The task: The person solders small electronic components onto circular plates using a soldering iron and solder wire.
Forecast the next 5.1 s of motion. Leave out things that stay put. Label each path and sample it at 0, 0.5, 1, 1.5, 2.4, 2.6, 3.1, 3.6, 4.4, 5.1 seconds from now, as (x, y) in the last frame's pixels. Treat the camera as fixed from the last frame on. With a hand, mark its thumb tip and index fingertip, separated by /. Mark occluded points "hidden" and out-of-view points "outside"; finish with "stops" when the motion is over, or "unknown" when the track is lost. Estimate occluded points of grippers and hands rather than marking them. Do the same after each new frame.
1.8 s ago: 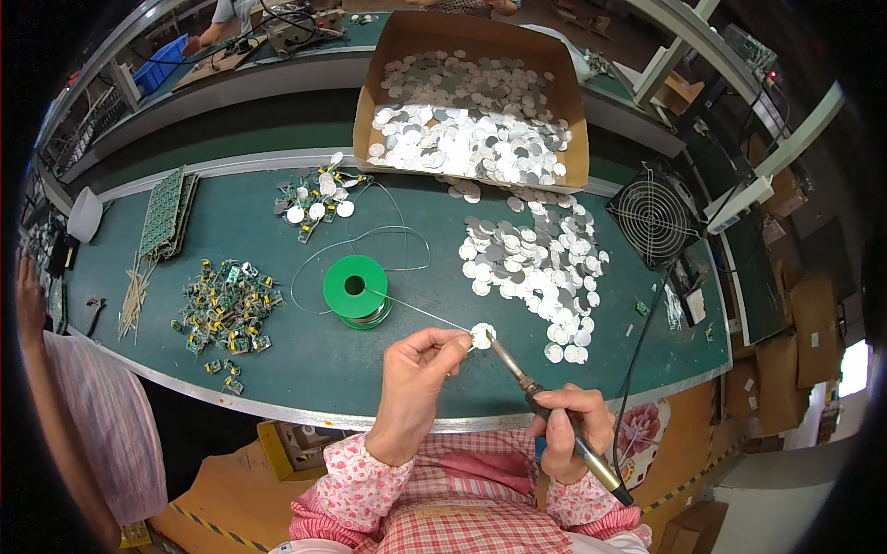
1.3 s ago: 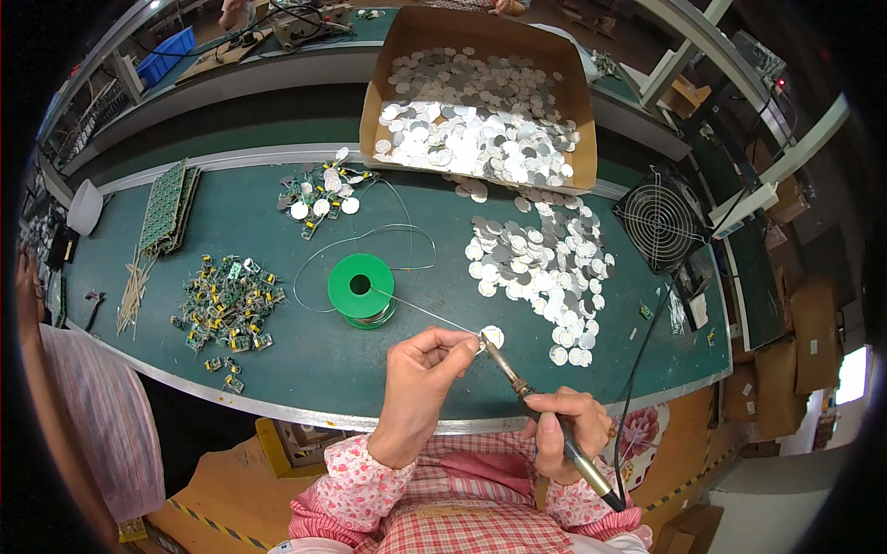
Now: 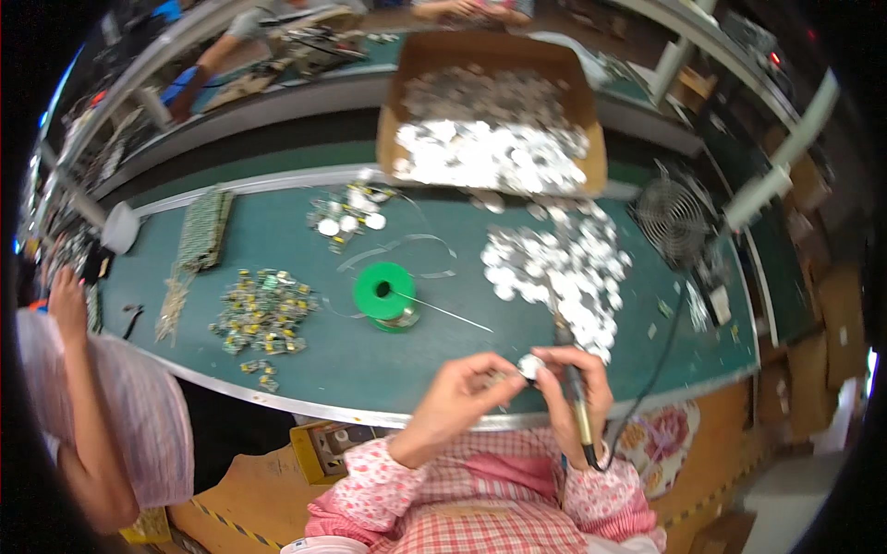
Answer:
soldering iron: (567, 349) (560, 366) (549, 361) (580, 356) (551, 395) (564, 399) (593, 398) (587, 391) (562, 374) (601, 365)
white disc with small circuit board attached: (521, 370) (518, 383) (512, 381) (503, 354) (494, 334) (495, 336) (365, 207) hidden hidden hidden
small green and yellow circuit board: hidden hidden hidden hidden hidden hidden hidden (294, 348) (524, 382) (536, 405)
left hand: (519, 380)/(520, 377) (512, 393)/(510, 388) (510, 388)/(506, 381) (503, 367)/(503, 361) (493, 345)/(494, 341) (493, 349)/(493, 345) (366, 226)/(354, 218) (304, 360)/(301, 342) (506, 377)/(512, 378) (523, 403)/(532, 389)
right hand: (543, 371)/(553, 352) (539, 379)/(546, 364) (533, 378)/(535, 363) (565, 375)/(575, 348) (554, 406)/(554, 392) (568, 410)/(568, 395) (604, 398)/(601, 385) (597, 385)/(593, 375) (526, 394)/(548, 370) (558, 394)/(583, 364)

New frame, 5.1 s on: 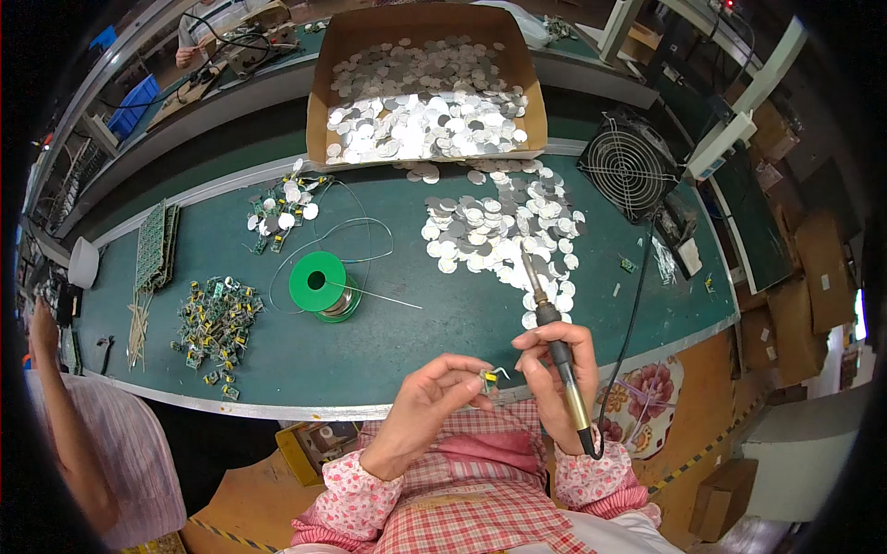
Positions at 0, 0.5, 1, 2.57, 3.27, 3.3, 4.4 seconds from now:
soldering iron: (552, 330) (531, 360) (535, 269) (539, 327) (495, 373) (495, 373) (508, 336)
small green and yellow circuit board: (489, 379) (491, 383) (469, 377) (441, 345) (422, 325) (422, 325) (460, 368)
white circular plate: hidden hidden hidden (467, 335) (445, 313) (445, 313) (478, 353)
left hand: (474, 379)/(484, 363) (490, 381)/(495, 368) (469, 378)/(468, 370) (452, 339)/(455, 333) (428, 318)/(431, 316) (429, 319)/(431, 316) (467, 361)/(471, 350)
right hand: (509, 366)/(531, 331) (502, 377)/(516, 363) (528, 286)/(527, 273) (523, 346)/(532, 321) (499, 386)/(499, 368) (498, 386)/(499, 368) (489, 349)/(496, 328)

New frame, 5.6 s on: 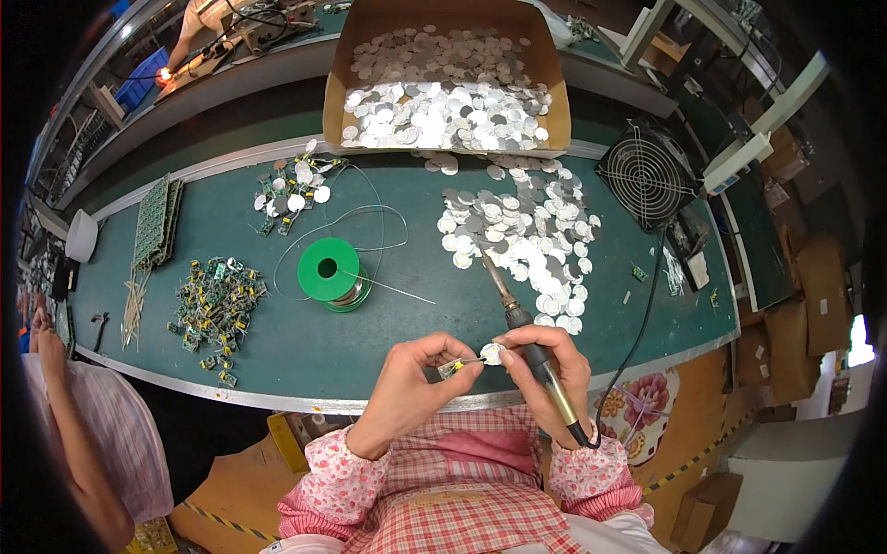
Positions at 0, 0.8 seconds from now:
soldering iron: (525, 332) (553, 357)
small green and yellow circuit board: (452, 367) (430, 338)
white circular plate: (492, 353) (466, 314)
left hand: (477, 366)/(472, 360) (457, 332)/(459, 327)
right hand: (504, 353)/(512, 332) (547, 363)/(552, 348)

